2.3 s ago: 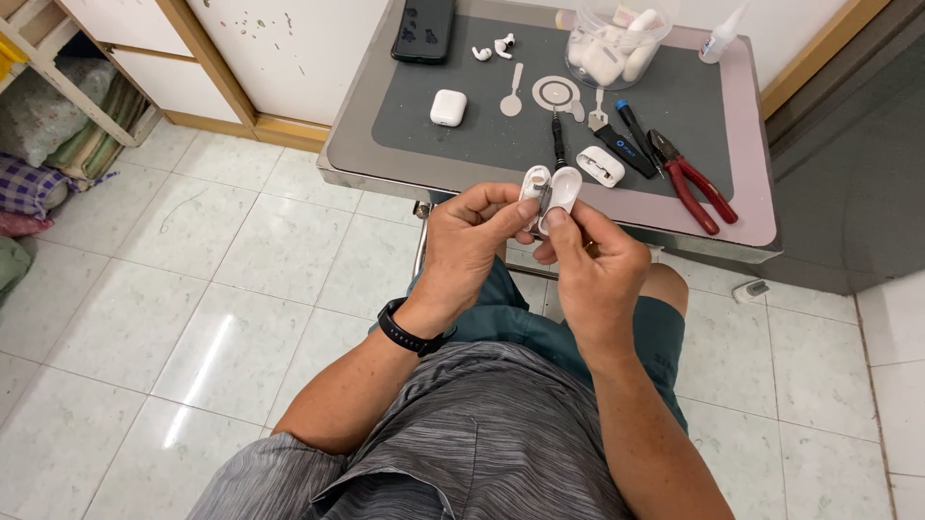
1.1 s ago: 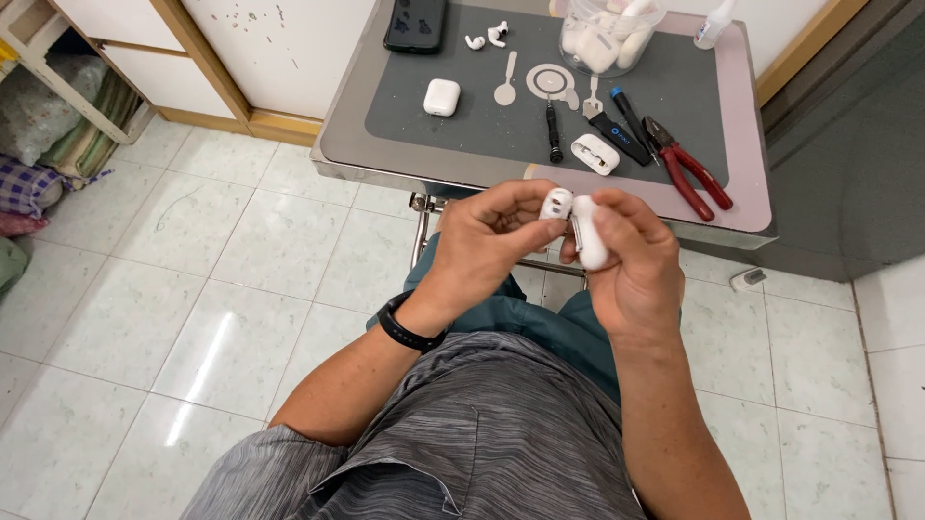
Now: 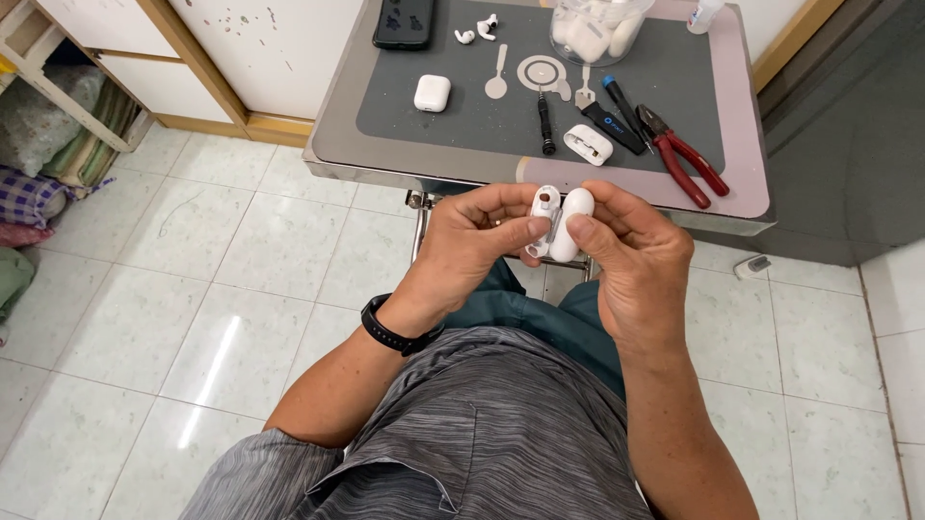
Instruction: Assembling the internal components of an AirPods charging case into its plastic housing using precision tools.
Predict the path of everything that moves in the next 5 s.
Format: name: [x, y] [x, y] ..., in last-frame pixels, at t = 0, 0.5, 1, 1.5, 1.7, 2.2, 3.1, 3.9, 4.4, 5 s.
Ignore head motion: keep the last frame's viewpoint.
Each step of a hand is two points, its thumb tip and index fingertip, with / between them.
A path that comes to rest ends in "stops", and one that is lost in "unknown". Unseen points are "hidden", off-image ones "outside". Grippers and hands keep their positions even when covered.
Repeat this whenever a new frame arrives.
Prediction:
white AirPods case lid with inner tray: [558, 222] [550, 224] [551, 223] [548, 224] [549, 226] [544, 226] [548, 229] [545, 230] [540, 235] [541, 237]
left hand: [550, 224]/[549, 192] [541, 225]/[541, 193] [544, 222]/[542, 191] [538, 218]/[538, 191] [537, 223]/[539, 194] [532, 222]/[534, 194] [534, 226]/[538, 200] [526, 222]/[539, 201] [524, 231]/[539, 217] [526, 234]/[540, 217]
right hand: [570, 219]/[592, 183] [560, 218]/[580, 185] [561, 215]/[580, 189] [558, 218]/[580, 192] [556, 218]/[579, 191] [555, 223]/[576, 191] [560, 225]/[582, 192] [567, 227]/[579, 192] [563, 228]/[567, 200] [560, 233]/[575, 198]

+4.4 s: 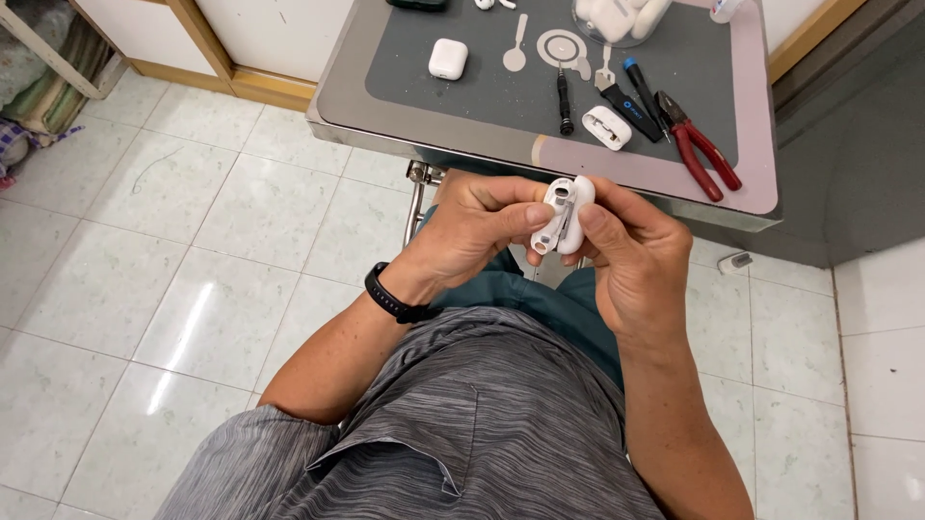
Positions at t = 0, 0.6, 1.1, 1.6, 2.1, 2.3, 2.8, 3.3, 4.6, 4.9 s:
white AirPods case lid with inner tray: [562, 215] [565, 217] [560, 222] [566, 223] [565, 227] [569, 222] [573, 219] [548, 247] [534, 81] [532, 79]
white AirPods case outer housing: [607, 127] [607, 127] [607, 127] [607, 127] [607, 127] [607, 127] [607, 127] [607, 127] [627, 105] [616, 115]
left hand: [549, 210]/[564, 196] [553, 212]/[566, 196] [542, 215]/[556, 198] [549, 225]/[561, 194] [547, 238]/[562, 228] [556, 233]/[570, 224] [557, 234]/[556, 164] [538, 248]/[566, 222] [532, 97]/[531, 66] [531, 97]/[529, 67]
right hand: [587, 209]/[591, 180] [584, 214]/[602, 179] [579, 218]/[598, 189] [578, 223]/[593, 195] [569, 230]/[583, 202] [574, 226]/[586, 198] [553, 248]/[579, 193] [549, 264]/[563, 205] [637, 116]/[637, 99] [615, 136]/[638, 100]

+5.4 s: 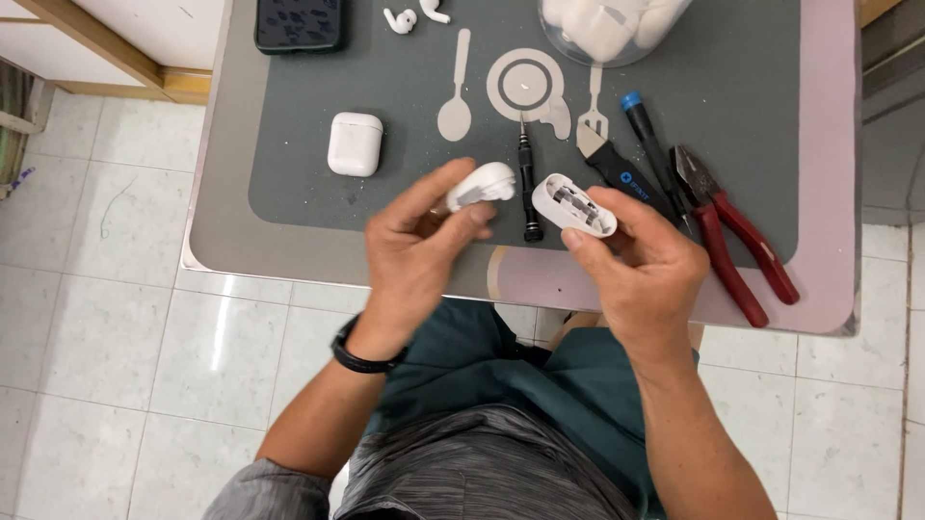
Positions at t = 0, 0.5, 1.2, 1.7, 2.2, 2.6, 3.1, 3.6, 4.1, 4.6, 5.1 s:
white AirPods case lid with inner tray: [481, 186] [538, 152] [551, 171] [570, 250] outside outside outside outside outside outside outside
white AirPods case outer housing: [574, 207] [560, 202] [564, 215] [553, 335] outside outside outside outside outside outside outside
left hand: [487, 214]/[468, 165] [539, 181]/[521, 132] [548, 192]/[534, 140] [552, 263]/[566, 227] outside outside outside outside outside outside outside
right hand: [569, 231]/[594, 194] [539, 232]/[576, 183] [534, 235]/[553, 184] [541, 330]/[580, 287] outside outside outside outside outside outside outside

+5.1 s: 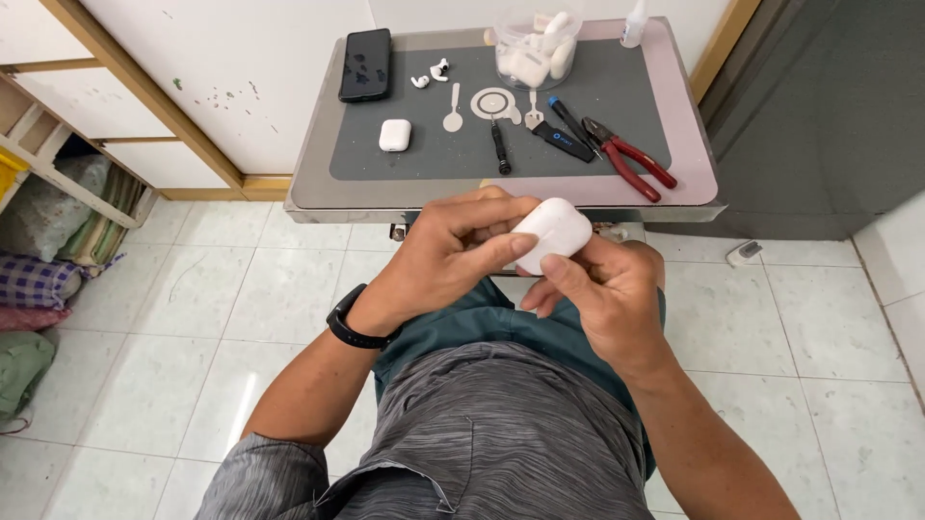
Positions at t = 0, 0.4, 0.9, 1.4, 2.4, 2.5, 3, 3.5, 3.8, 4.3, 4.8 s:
white AirPods case lid with inner tray: [542, 224] [536, 231] [544, 230] [545, 242] [549, 257] [532, 247] [532, 257] [522, 230] [493, 188] [562, 159] [537, 138]
white AirPods case outer housing: [558, 243] [560, 252] [560, 256] [558, 265] [555, 270] [538, 267] [531, 282] [530, 241] [500, 196] [564, 168] [535, 148]
small closed white AirPods case: [395, 134] [395, 134] [395, 134] [395, 134] [395, 134] [395, 134] [395, 134] [395, 134] [395, 134] [393, 131] [434, 135]
left hand: [528, 239]/[543, 199] [513, 231]/[532, 196] [529, 245]/[537, 212] [507, 233]/[527, 216] [535, 261]/[544, 231] [522, 253]/[525, 225] [503, 225]/[516, 213] [525, 229]/[526, 191] [481, 183]/[488, 166] [415, 147]/[386, 103] [441, 128]/[443, 126]
right hand: [547, 257]/[540, 268] [561, 266]/[542, 265] [556, 270]/[541, 258] [553, 274]/[538, 268] [544, 282]/[534, 281] [539, 278]/[529, 275] [528, 295]/[538, 270] [526, 253]/[527, 243] [497, 209]/[497, 202] [559, 167]/[563, 162] [532, 152]/[538, 146]

